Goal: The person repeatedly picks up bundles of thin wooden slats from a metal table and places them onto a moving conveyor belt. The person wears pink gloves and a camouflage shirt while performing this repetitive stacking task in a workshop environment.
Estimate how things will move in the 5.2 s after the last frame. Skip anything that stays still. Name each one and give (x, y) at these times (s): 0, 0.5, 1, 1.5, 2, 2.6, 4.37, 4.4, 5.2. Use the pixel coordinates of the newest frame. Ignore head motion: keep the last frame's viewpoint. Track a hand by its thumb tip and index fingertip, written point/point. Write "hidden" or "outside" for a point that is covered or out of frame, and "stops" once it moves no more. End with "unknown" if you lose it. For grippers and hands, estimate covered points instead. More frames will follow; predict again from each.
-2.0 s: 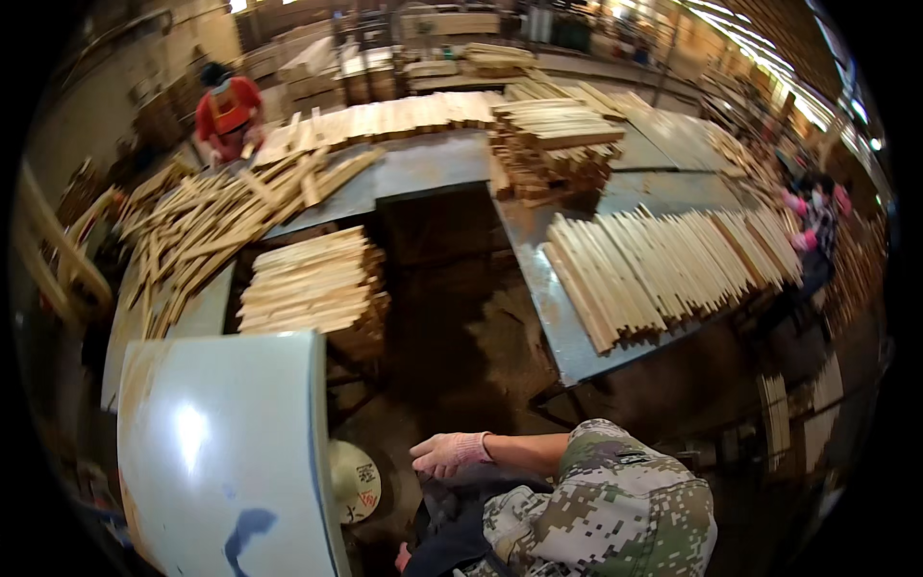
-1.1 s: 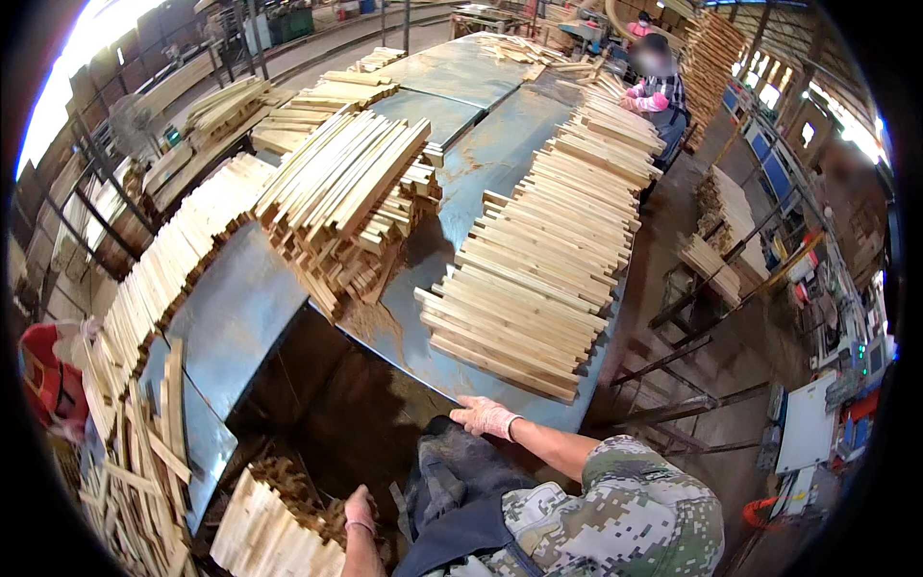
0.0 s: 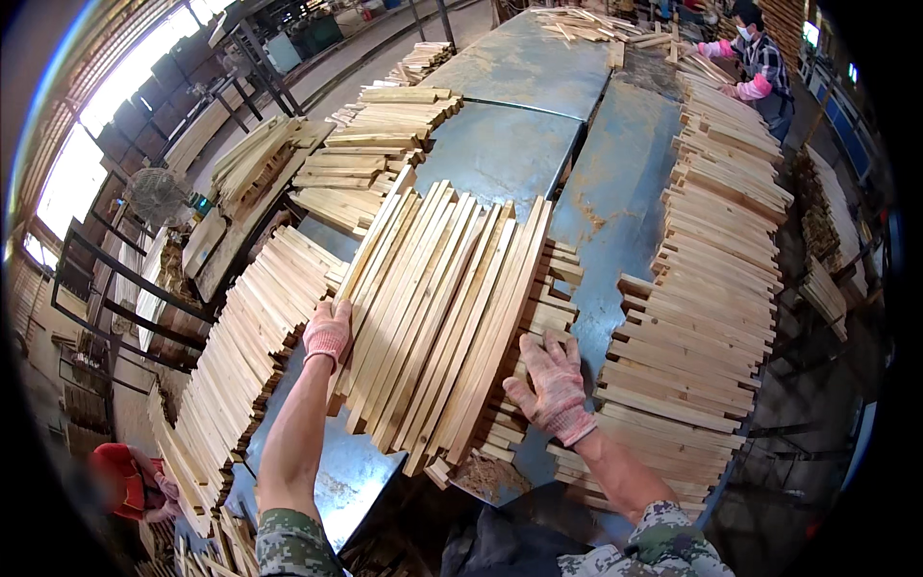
bundle of wooden slats: (440, 320) (460, 358) (468, 367) (386, 444) outside hidden hidden hidden hidden
left hand: (345, 302)/(328, 306) (386, 430)/(384, 432) (423, 428)/(394, 389) (394, 505)/(348, 464) outside unknown
right hand: (508, 383)/(529, 336) (578, 363)/(586, 327) (551, 359)/(560, 321) (513, 422)/(506, 351) outside/(345, 572) unknown

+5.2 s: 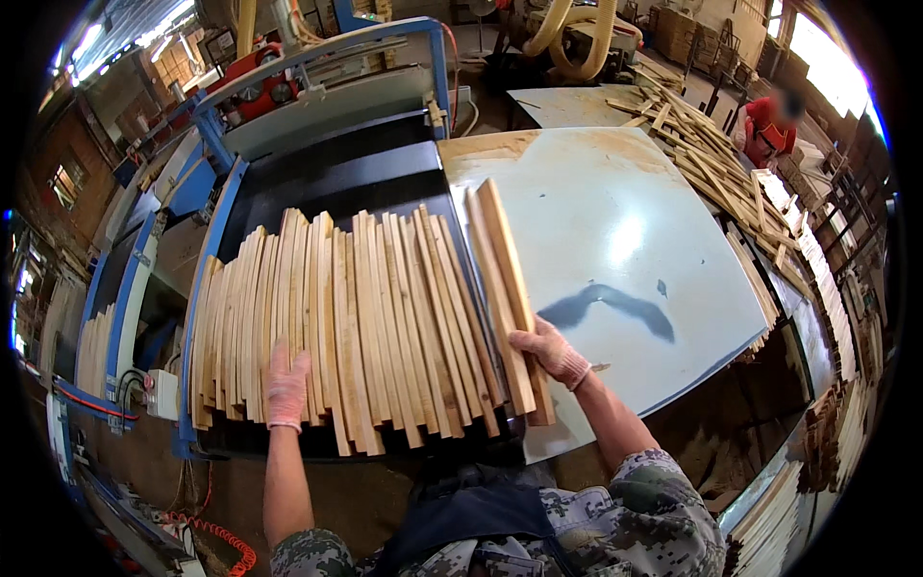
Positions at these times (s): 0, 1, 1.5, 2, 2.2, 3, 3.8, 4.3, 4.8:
bundle of wooden slats: (404, 325) (289, 339) (289, 339) (289, 339) (289, 339) (289, 339) hidden hidden hidden
small bunch of wooden slats: (509, 300) (532, 298) (509, 296) (519, 304) (518, 305) (526, 308) stops
left hand: (303, 356)/(286, 339) (169, 390)/(146, 380) (166, 393)/(142, 383) (160, 391)/(140, 383) (185, 408)/(194, 405) (393, 497)/(394, 499) (546, 441)/(528, 437) (613, 422)/(603, 425) (704, 381)/(699, 382)
right hand: (513, 334)/(507, 313) (548, 325)/(561, 316) (493, 327)/(505, 311) (533, 332)/(546, 301) (528, 332)/(545, 292) (569, 382)/(607, 351) (580, 556)/(580, 553) (608, 534)/(599, 537) (741, 483)/(739, 487)

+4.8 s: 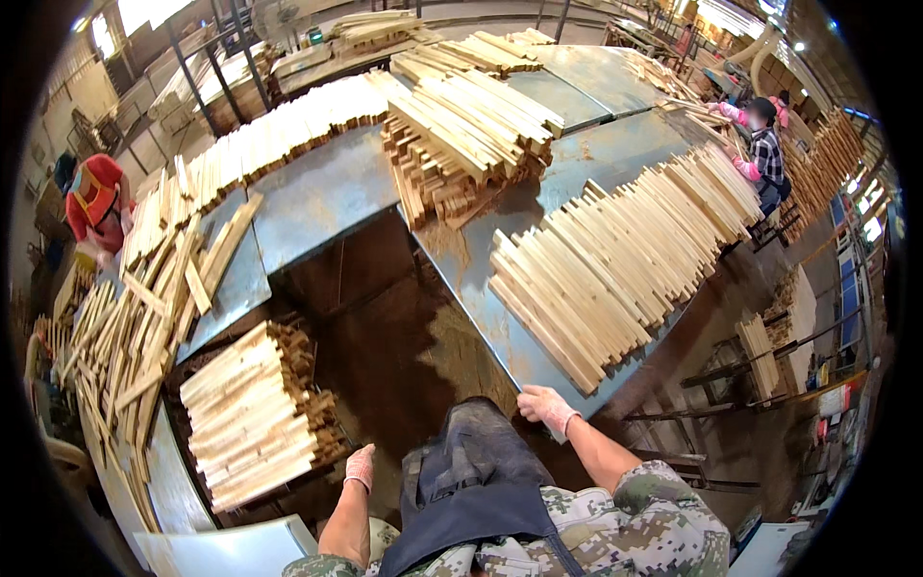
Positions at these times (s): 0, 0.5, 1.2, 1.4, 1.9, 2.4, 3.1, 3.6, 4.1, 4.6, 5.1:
bundle of wooden slats: (473, 118) (471, 115) (467, 139) (467, 139) (446, 148) (447, 149) (430, 143) (342, 147) (220, 459) outside outside
left hand: (372, 445)/(374, 451) (360, 293)/(361, 297) (424, 158)/(394, 166) (426, 158)/(394, 173) (376, 148)/(389, 166) (388, 146)/(391, 159) (384, 149)/(379, 156) (323, 182)/(298, 187) (310, 537)/(280, 544) outside outside
right hand: (521, 399)/(527, 400) (500, 139)/(507, 131) (512, 101)/(528, 97) (510, 97)/(526, 100) (505, 128)/(514, 135) (498, 128)/(516, 145) (483, 133)/(500, 142) (415, 110)/(423, 114) (217, 327)/(229, 308) (281, 572)/(264, 536) outside

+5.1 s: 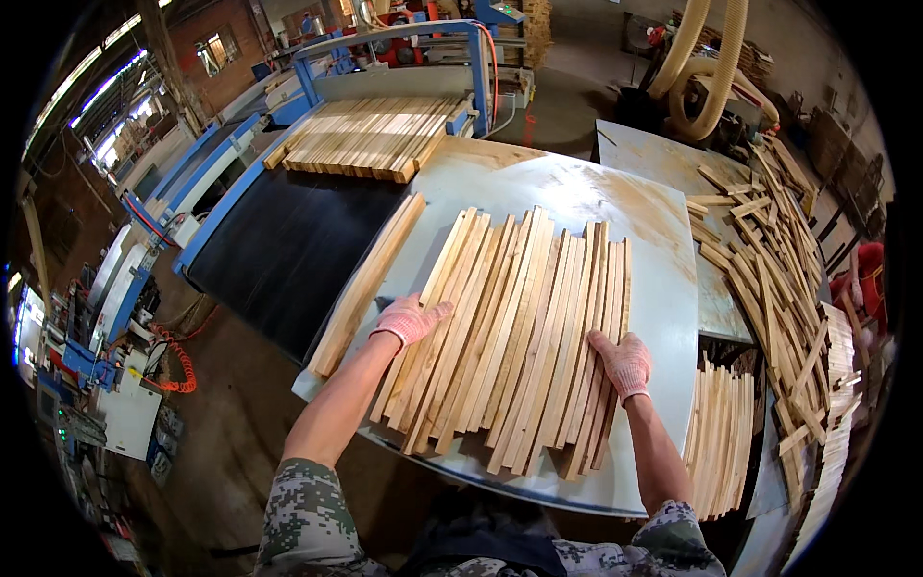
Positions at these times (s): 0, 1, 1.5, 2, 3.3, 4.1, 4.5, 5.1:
bundle of wooden slats: (512, 339) (486, 321) stops
left hand: (452, 307)/(415, 297) (353, 541)/(358, 537) (331, 555)/(341, 553) (327, 542)/(333, 537) (333, 545)/(336, 549) (333, 550)/(335, 551) (313, 541)/(317, 546) (308, 453)/(313, 451)
right hand: (595, 339)/(621, 356) (424, 423)/(424, 395) (369, 537)/(367, 519) (371, 531)/(360, 516) (357, 516)/(353, 510) (375, 532)/(364, 516) (358, 514)/(360, 496) (363, 480)/(372, 449)

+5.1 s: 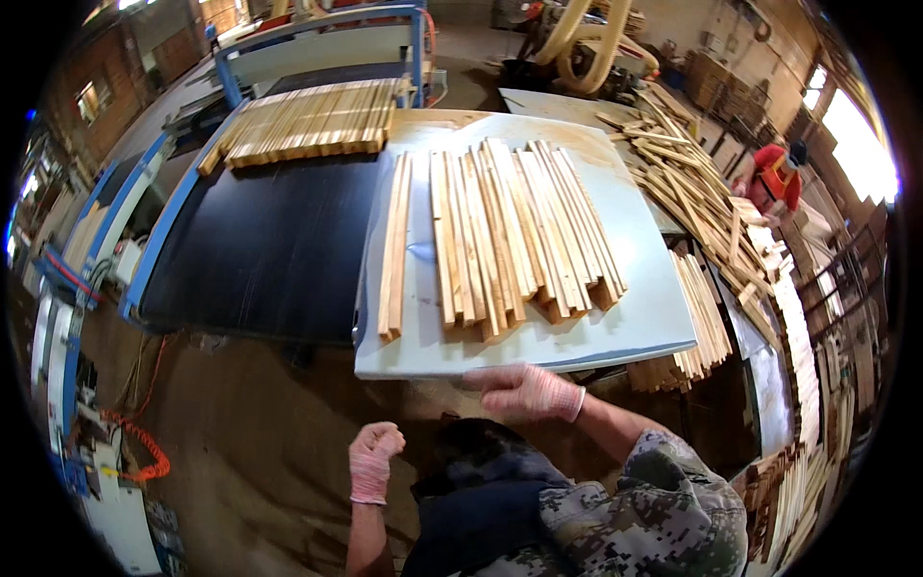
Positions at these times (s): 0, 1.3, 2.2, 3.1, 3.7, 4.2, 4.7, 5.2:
bundle of wooden slats: (519, 234) (499, 217) (194, 210) (213, 192) hidden hidden hidden hidden
small bunch of wooden slats: (395, 245) (435, 245) (197, 233) hidden hidden hidden hidden hidden
left hand: (391, 433)/(393, 429) (449, 274)/(418, 240) (206, 248)/(192, 236) (228, 225)/(241, 217) (516, 468)/(524, 462) (613, 432)/(610, 428) (681, 449)/(673, 446) (745, 454)/(737, 453)
right hand: (487, 402)/(472, 375) (592, 208)/(599, 233) (295, 225)/(305, 234) (280, 370)/(290, 370) (469, 536)/(460, 539) (506, 530)/(497, 533) (638, 510)/(638, 513) (724, 511)/(712, 515)

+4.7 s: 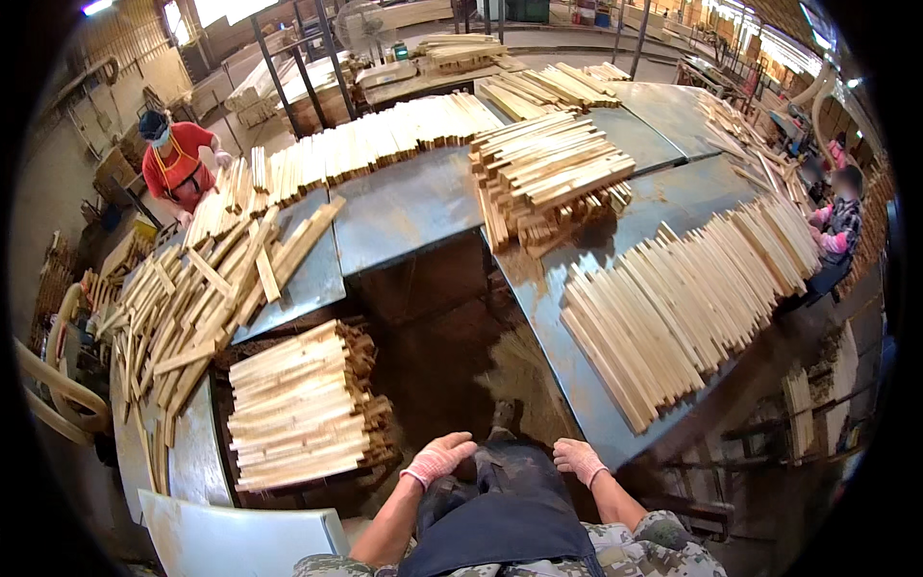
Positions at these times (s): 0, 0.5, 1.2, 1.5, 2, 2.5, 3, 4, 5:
bundle of wooden slats: (548, 159) (548, 159) (556, 155) (557, 159) (562, 168) (567, 171) (567, 184) (497, 165) outside
left hand: (473, 445)/(469, 436) (485, 295)/(481, 297) (512, 137)/(497, 125) (523, 135)/(509, 139) (515, 155)/(508, 148) (517, 153)/(520, 152) (518, 164)/(518, 173) (451, 186)/(430, 178) outside
right hand: (555, 447)/(560, 449) (564, 291)/(565, 297) (596, 202)/(614, 227) (594, 201)/(611, 229) (606, 204)/(603, 219) (596, 196)/(590, 210) (590, 209)/(587, 220) (588, 218)/(584, 221) (351, 553)/(342, 543)

